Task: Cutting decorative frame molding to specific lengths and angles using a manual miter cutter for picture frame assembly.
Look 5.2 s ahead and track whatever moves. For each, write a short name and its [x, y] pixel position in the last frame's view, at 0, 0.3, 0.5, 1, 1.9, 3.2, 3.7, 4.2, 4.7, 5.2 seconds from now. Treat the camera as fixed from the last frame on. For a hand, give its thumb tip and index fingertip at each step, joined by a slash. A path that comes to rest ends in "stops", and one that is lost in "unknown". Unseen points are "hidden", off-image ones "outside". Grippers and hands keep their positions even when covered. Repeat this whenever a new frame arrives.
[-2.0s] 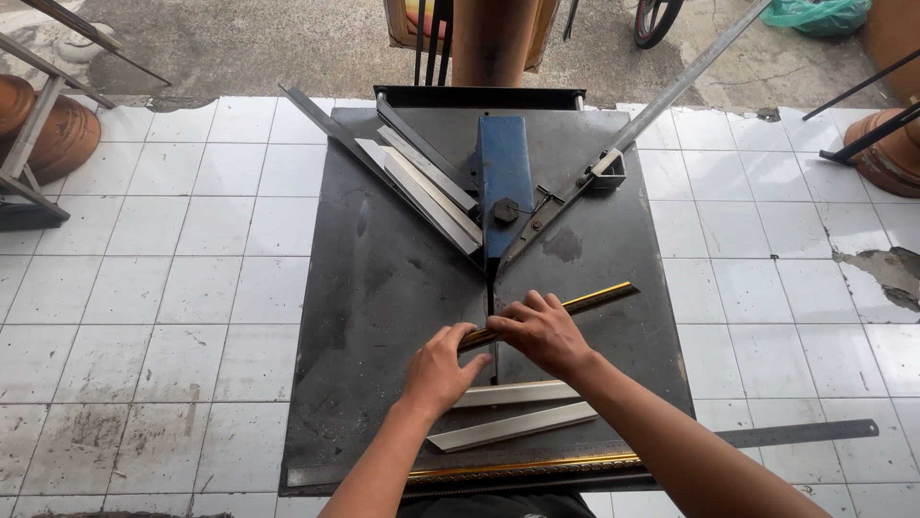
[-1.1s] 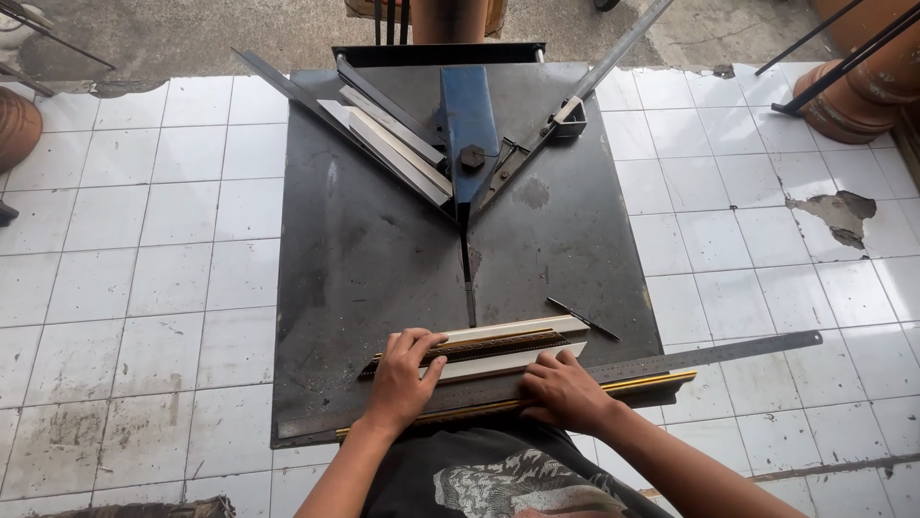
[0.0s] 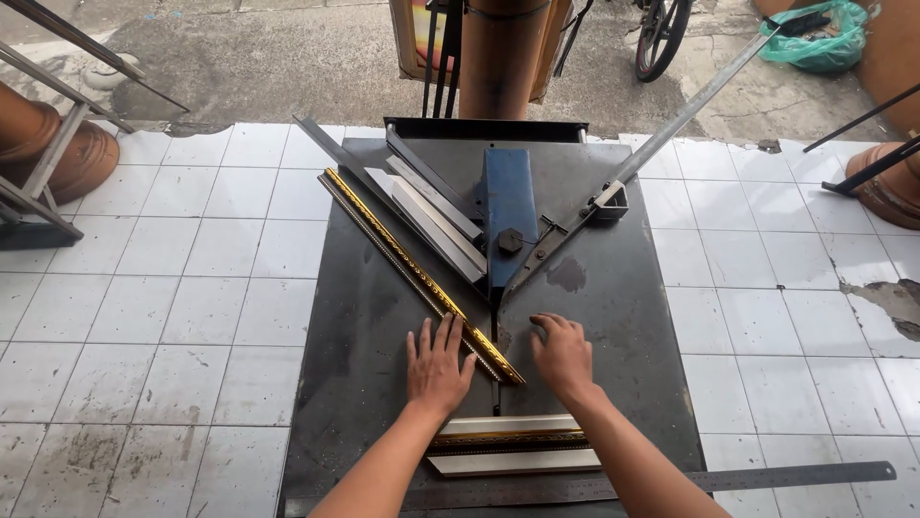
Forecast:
long black-and-gold molding strip: [421, 278] [420, 242] [420, 242] [425, 228] [425, 250] [490, 337] [513, 311] [515, 306] [516, 303] [514, 276]
left hand: [473, 357]/[460, 319] [465, 325]/[453, 285] [466, 331]/[450, 285] [452, 312]/[453, 270] [447, 328]/[452, 286] [465, 375]/[458, 357] [477, 368]/[473, 351] [469, 373]/[467, 360] [472, 368]/[471, 359] [472, 345]/[469, 341]
right hand: [534, 334]/[534, 319] [546, 317]/[564, 291] [546, 320]/[565, 292] [547, 303]/[565, 276] [531, 314]/[541, 307] [538, 307]/[550, 281] [532, 298]/[549, 275] [528, 298]/[552, 269] [528, 294]/[557, 265] [526, 277]/[556, 248]

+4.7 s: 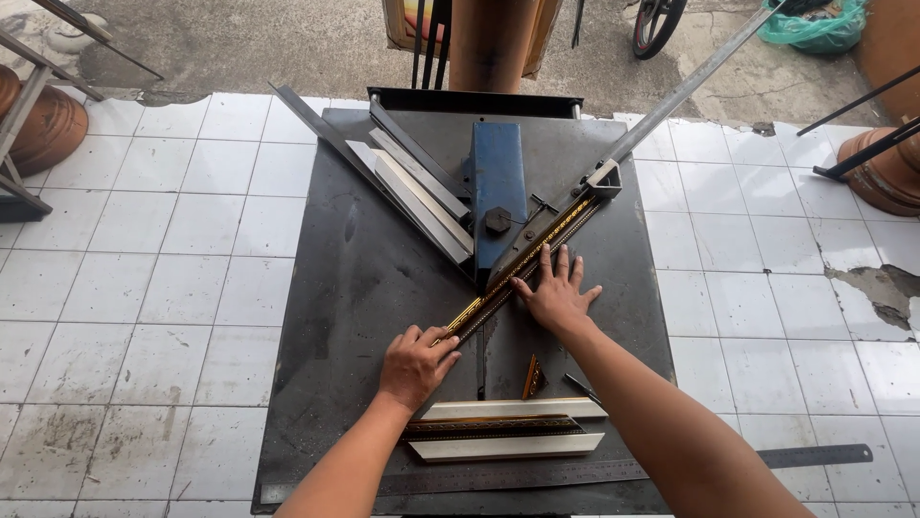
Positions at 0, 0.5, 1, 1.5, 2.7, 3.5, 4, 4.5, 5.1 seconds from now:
long black-and-gold molding strip: [500, 288] [501, 266] [503, 252] [551, 268] [600, 272] stops
stubby black-and-gold molding offcut: hidden hidden hidden [431, 353] [450, 286] [452, 300] [425, 346] [527, 317] [691, 259]
stubby black-and-gold molding offcut: hidden hidden hidden hidden [514, 286] [514, 299] [529, 388] [594, 313] [670, 290]
left hand: [455, 354]/[454, 344] [455, 330]/[452, 326] [455, 313]/[454, 307] [431, 375]/[442, 359] [442, 295]/[439, 284] [441, 308]/[439, 298] [432, 361]/[427, 353] [528, 328]/[526, 327] [529, 342]/[527, 328]
right hand: [514, 278]/[545, 247] [512, 260]/[544, 230] [512, 244]/[544, 214] [526, 295]/[557, 262] [530, 296]/[534, 284] [528, 310]/[533, 294] [552, 389]/[533, 373] [594, 341]/[598, 348] [681, 274]/[663, 276]

